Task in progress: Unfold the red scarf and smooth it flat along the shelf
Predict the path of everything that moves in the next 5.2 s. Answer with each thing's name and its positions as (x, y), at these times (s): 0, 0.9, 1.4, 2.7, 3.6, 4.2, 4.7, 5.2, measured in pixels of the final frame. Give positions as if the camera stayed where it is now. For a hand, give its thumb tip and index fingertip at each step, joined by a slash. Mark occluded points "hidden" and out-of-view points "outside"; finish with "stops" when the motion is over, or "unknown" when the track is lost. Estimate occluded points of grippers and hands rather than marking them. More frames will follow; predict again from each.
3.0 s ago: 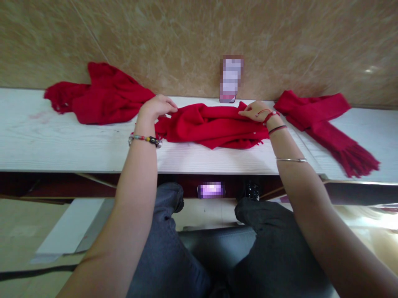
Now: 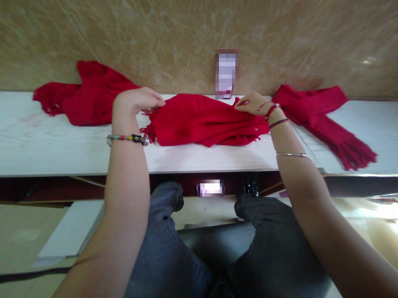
red fringed scarf: (206, 121) (207, 111) (210, 122) (211, 125) (208, 126) stops
left hand: (164, 107)/(167, 110) (163, 93)/(160, 90) (180, 115)/(172, 121) (186, 123)/(185, 128) (188, 119)/(187, 121) (189, 119)/(186, 121) (190, 116)/(186, 113) (180, 110)/(180, 107)
right hand: (235, 108)/(235, 111) (248, 85)/(248, 86) (240, 104)/(242, 113) (228, 113)/(232, 116) unknown

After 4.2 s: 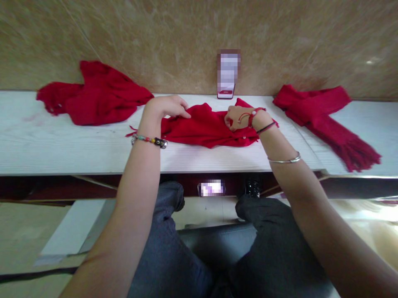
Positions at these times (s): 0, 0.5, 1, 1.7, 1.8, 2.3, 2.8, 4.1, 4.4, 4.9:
red fringed scarf: (209, 127) (208, 126) (210, 124) (211, 128) (211, 129) (211, 108) (212, 128) (211, 129) (211, 130) (211, 113)
left hand: (190, 120)/(188, 121) (192, 116)/(188, 113) (182, 110)/(182, 107) (193, 118)/(192, 122) (195, 120)/(196, 122) (175, 79)/(172, 72) (183, 120)/(184, 121) (196, 127)/(198, 121) (194, 127)/(198, 122) (166, 81)/(167, 77)

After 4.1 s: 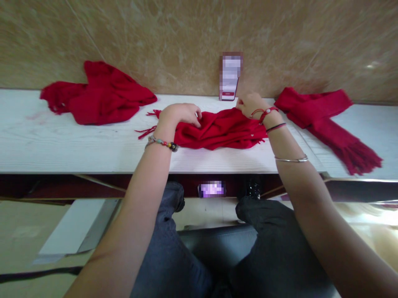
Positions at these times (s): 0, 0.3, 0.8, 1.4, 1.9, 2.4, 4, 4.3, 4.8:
red fringed scarf: (213, 130) (213, 131) (213, 114) (217, 128) stops
left hand: (198, 128)/(200, 122) (196, 128)/(200, 123) (169, 82)/(170, 78) (176, 119)/(179, 123) (181, 117)/(190, 119) (195, 114)/(200, 113) (181, 125)/(182, 128) (191, 118)/(195, 115) (187, 106)/(189, 105)
right hand: (238, 106)/(236, 110) (238, 119)/(235, 118) (254, 83)/(252, 84) (243, 113)/(246, 118) (232, 119)/(229, 121) (217, 114)/(220, 115) unknown

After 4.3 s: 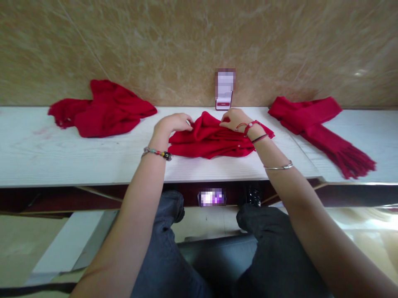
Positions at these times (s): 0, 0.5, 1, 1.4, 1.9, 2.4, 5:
red fringed scarf: (214, 137) (214, 135) (216, 136) (214, 139) (212, 131) (216, 138) (223, 138)
left hand: (190, 129)/(193, 126) (185, 118)/(187, 117) (179, 133)/(178, 136) (187, 130)/(194, 128) (182, 111)/(184, 111) (186, 127)/(190, 130) (216, 130)/(225, 126)
right hand: (221, 123)/(221, 123) (232, 112)/(231, 115) (244, 123)/(246, 125) (223, 123)/(222, 124) (239, 102)/(235, 103) (235, 119)/(236, 121) (258, 114)/(256, 112)

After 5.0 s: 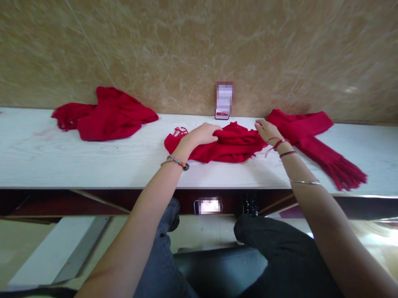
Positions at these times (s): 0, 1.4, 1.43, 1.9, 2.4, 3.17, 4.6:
red fringed scarf: (221, 146) (184, 134) (187, 133) (187, 139) (185, 145) (185, 145) (191, 148)
left hand: (215, 138)/(223, 135) (180, 140)/(179, 136) (180, 140)/(179, 136) (191, 129)/(193, 131) (191, 127)/(191, 132) (187, 126)/(190, 127) (186, 127)/(187, 126)
right hand: (254, 125)/(253, 123) (245, 150)/(243, 151) (243, 150)/(241, 148) (254, 124)/(247, 121) (223, 124)/(221, 124) (201, 147)/(201, 147) (222, 138)/(226, 137)

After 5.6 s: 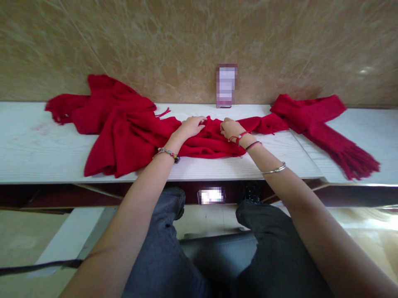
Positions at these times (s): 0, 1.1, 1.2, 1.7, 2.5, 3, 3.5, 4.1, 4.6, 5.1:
red fringed scarf: (195, 142) (188, 139) (187, 139) (188, 140) (187, 140) (184, 136) (183, 141) (187, 143) (186, 137) (184, 141)
left hand: (203, 125)/(207, 121) (167, 122)/(165, 117) (173, 115)/(171, 112) (190, 116)/(191, 114) (187, 115)/(189, 115) (178, 106)/(179, 108) (163, 124)/(159, 119) (188, 124)/(192, 120) (176, 106)/(178, 108) (162, 130)/(161, 124)
right hand: (222, 132)/(221, 132) (232, 125)/(235, 125) (226, 122)/(228, 124) (212, 135)/(214, 133) (215, 124)/(216, 125) (227, 116)/(224, 119) (256, 136)/(256, 138) (227, 132)/(229, 131) (236, 117)/(237, 119) (243, 134)/(246, 134)

